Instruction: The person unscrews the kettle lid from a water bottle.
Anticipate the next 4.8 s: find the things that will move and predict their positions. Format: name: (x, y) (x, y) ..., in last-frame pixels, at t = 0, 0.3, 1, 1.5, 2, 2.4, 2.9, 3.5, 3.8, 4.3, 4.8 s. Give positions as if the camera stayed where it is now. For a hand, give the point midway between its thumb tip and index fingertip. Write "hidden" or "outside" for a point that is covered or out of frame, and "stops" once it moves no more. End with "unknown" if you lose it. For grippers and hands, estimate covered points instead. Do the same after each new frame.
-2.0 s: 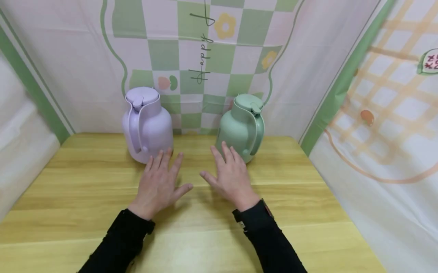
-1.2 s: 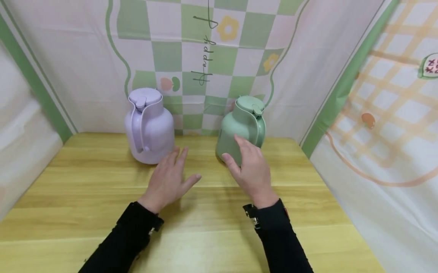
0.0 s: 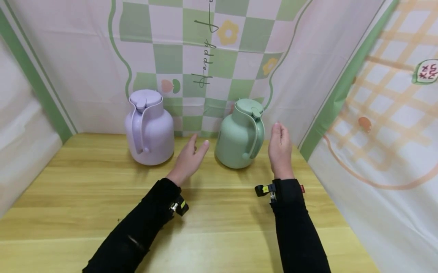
green kettle: (240, 139) (240, 139) (241, 139) (241, 139) (240, 139) (238, 141) (235, 145) (232, 147) (229, 148) (226, 151) (224, 154)
green kettle lid: (249, 107) (249, 107) (249, 107) (249, 107) (247, 107) (246, 109) (243, 111) (240, 114) (237, 115) (234, 117) (231, 120)
left hand: (211, 136) (215, 132) (226, 127) (230, 127) (232, 127) (229, 129) (225, 130) (221, 131) (217, 132) (215, 132) (212, 134)
right hand: (287, 122) (287, 124) (271, 125) (272, 121) (269, 123) (266, 129) (270, 132) (266, 135) (263, 134) (256, 139) (255, 143)

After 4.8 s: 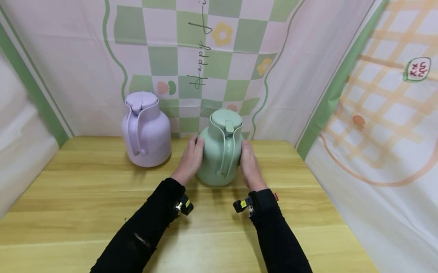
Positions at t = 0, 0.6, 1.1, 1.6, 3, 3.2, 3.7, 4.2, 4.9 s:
green kettle: (220, 154) (217, 157) (215, 160) (213, 165) (214, 168) stops
green kettle lid: (227, 120) (223, 122) (222, 125) (220, 128) (219, 131) stops
right hand: (251, 142) (246, 143) (245, 144) (243, 148) (248, 150) (247, 150) (246, 149) (244, 150) (251, 146)

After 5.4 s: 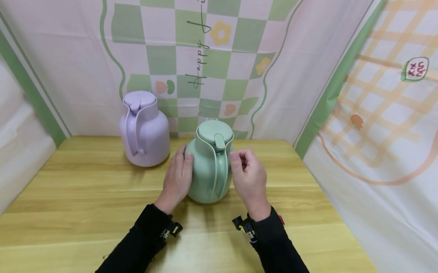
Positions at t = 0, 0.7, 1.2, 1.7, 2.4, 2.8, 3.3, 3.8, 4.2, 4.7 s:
left hand: (195, 147) (196, 148) (197, 147) (197, 148) (196, 138) (204, 122) (228, 121) (239, 130) (238, 140) (237, 140)
right hand: (241, 156) (221, 168) (218, 170) (216, 176) stops

